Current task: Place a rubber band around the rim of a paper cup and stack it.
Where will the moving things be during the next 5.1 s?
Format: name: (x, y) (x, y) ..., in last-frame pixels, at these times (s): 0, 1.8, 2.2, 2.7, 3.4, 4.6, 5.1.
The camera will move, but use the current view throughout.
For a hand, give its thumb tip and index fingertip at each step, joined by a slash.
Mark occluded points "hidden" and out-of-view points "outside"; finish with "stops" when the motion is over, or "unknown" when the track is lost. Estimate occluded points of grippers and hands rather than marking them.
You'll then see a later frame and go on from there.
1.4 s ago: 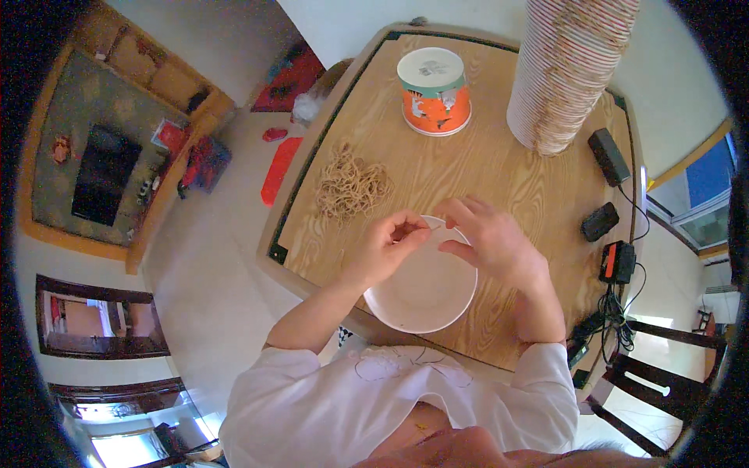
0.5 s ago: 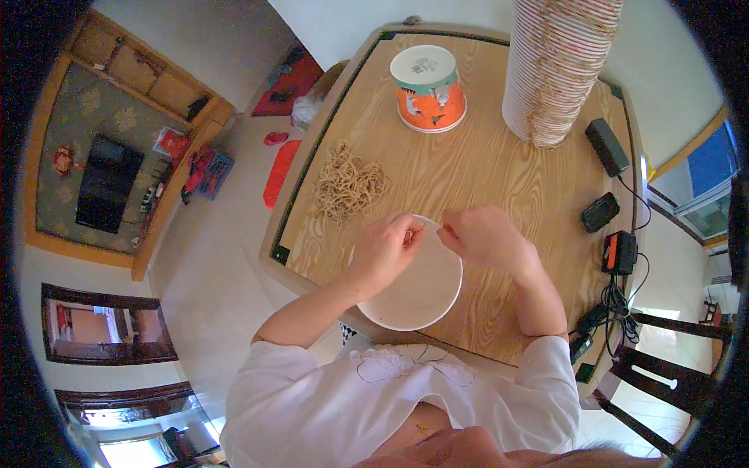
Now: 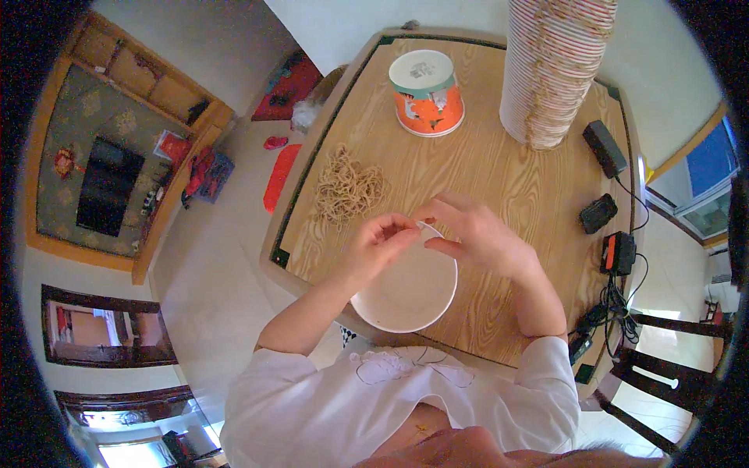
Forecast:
white-lined paper bucket cup: (404, 278) (404, 276) (406, 278) (404, 278) (410, 294) (420, 314) (424, 318)
length of tan twine: (420, 226) (423, 221) (424, 223) (422, 221) (427, 225) (426, 240) (432, 241)
left hand: (412, 233)/(412, 233) (416, 236)/(412, 233) (420, 236)/(416, 232) (416, 239)/(413, 230) (431, 232)/(431, 231) (426, 244)/(424, 247) (423, 252)/(432, 252)
right hand: (430, 238)/(423, 216) (436, 222)/(436, 218) (438, 229)/(429, 222) (437, 231)/(434, 226) (443, 216)/(442, 209) (439, 230)/(446, 224) (441, 233)/(444, 227)

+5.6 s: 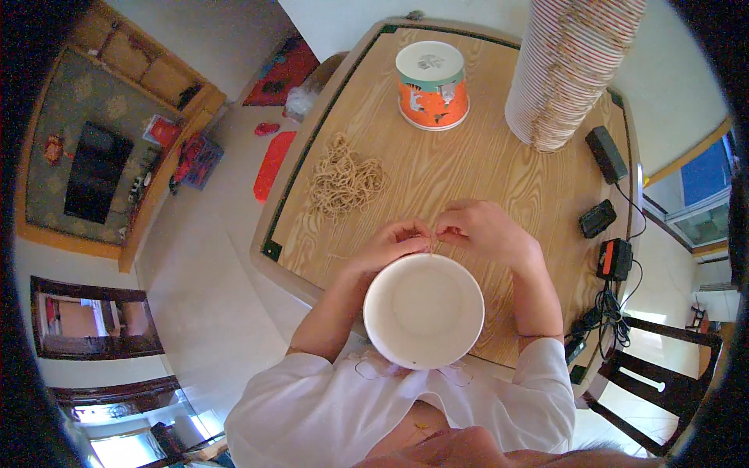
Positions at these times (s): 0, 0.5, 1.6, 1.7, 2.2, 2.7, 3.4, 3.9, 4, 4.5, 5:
left hand: (428, 243)/(428, 244) (421, 226)/(431, 234) (421, 219)/(420, 220) (420, 220)/(420, 221) (423, 236)/(426, 215) (416, 233)/(419, 206) (419, 232)/(420, 226) (421, 236)/(422, 226) (420, 235)/(420, 229) (419, 231)/(418, 230) (418, 229)/(417, 228)
right hand: (447, 237)/(446, 231) (450, 238)/(450, 231) (449, 232)/(446, 222) (442, 241)/(438, 233) (440, 248)/(438, 244) (427, 244)/(428, 237) (432, 237)/(436, 232) (431, 237)/(434, 233) (433, 238)/(436, 232) (438, 229)/(440, 219) (447, 216)/(444, 203)

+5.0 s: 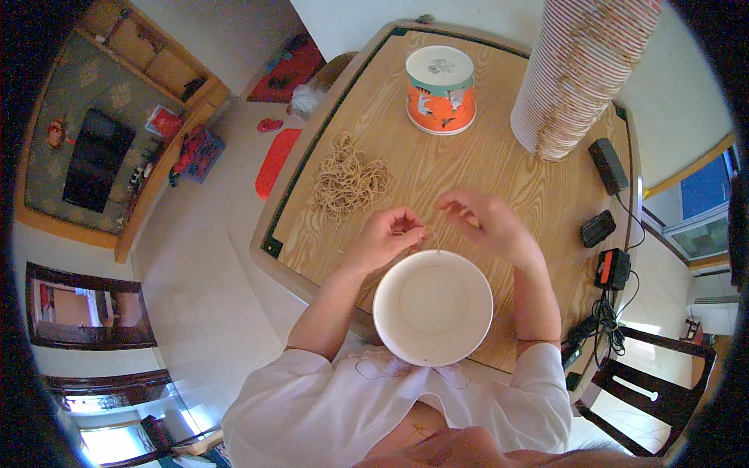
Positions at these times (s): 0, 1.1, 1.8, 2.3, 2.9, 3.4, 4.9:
length of tan twine: (432, 232) (434, 236) (434, 224) (449, 218) (452, 212) (447, 215) (391, 233)
left hand: (423, 231)/(421, 230) (423, 242)/(423, 240) (424, 224)/(423, 220) (450, 225)/(449, 223) (448, 217)/(446, 217) (440, 220)/(436, 222) (396, 206)/(392, 196)
right hand: (452, 220)/(449, 207) (451, 231)/(461, 228) (454, 222)/(453, 214) (464, 211)/(464, 204) (468, 208)/(467, 200) (463, 218)/(462, 210) (455, 208)/(464, 206)

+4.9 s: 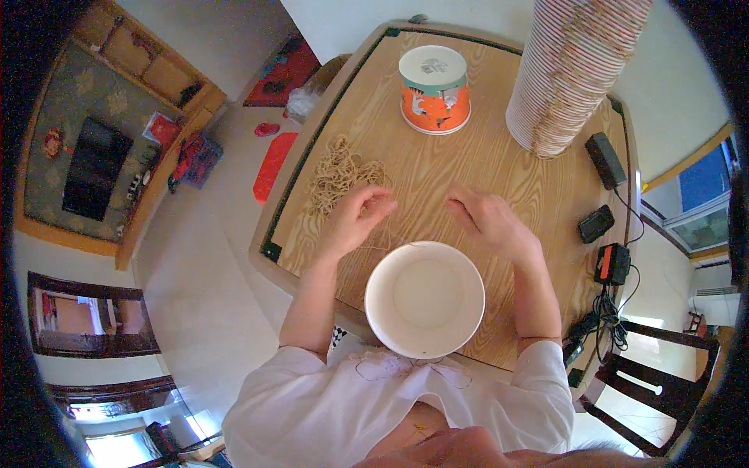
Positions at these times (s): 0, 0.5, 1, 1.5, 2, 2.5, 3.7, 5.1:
white-lined paper bucket cup: (425, 300) (420, 313) (429, 311) (432, 309) (433, 310) (440, 311) (436, 304) (435, 301)
length of tan twine: (387, 234) (431, 245) (429, 240) (430, 241) (432, 239) (431, 243) (434, 236) (421, 237)
left hand: (393, 207)/(388, 198) (420, 256)/(414, 252) (426, 241)/(420, 239) (422, 252)/(428, 248) (427, 250)/(430, 244) (427, 254)/(425, 249) (430, 236)/(431, 232) (416, 218)/(418, 220)
right hand: (451, 208)/(459, 205) (449, 221)/(455, 215) (442, 235)/(444, 230) (440, 237)/(442, 233) (444, 241)/(433, 225) (443, 245)/(443, 238) (447, 236)/(453, 228) (439, 238)/(435, 229)

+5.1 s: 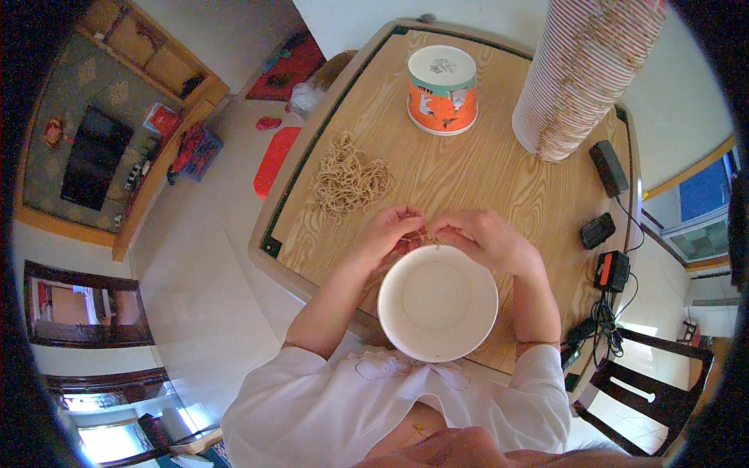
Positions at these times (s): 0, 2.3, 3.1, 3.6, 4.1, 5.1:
left hand: (421, 217)/(422, 220) (412, 250)/(414, 241) (411, 243)/(414, 233) (412, 233)/(413, 228) (411, 227)/(413, 229) (414, 228)/(417, 229)
right hand: (444, 239)/(440, 230) (427, 253)/(433, 248) (425, 245)/(426, 239) (426, 244)/(425, 238) (426, 244)/(428, 237) (432, 227)/(430, 227)

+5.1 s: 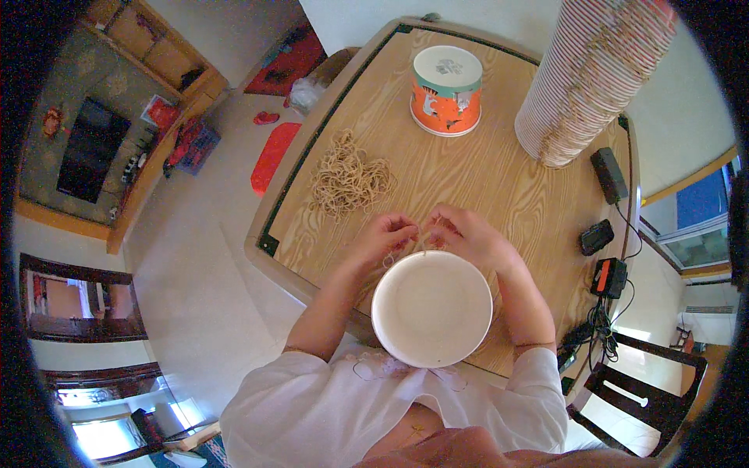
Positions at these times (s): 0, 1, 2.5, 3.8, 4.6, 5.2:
white-lined paper bucket cup: (432, 309) (432, 298) (425, 267) (403, 291) stops
length of tan twine: (419, 238) (426, 227) (369, 220) (410, 255) (396, 392) (431, 251)
left hand: (415, 230)/(417, 231) (425, 222)/(424, 223) (278, 231)/(294, 206) (401, 256)/(395, 259) (326, 405)/(337, 399) (435, 269)/(444, 233)
right hand: (433, 230)/(431, 230) (434, 220)/(425, 219) (483, 248)/(482, 241) (435, 263)/(434, 252) (479, 377)/(471, 368) (445, 258)/(447, 250)

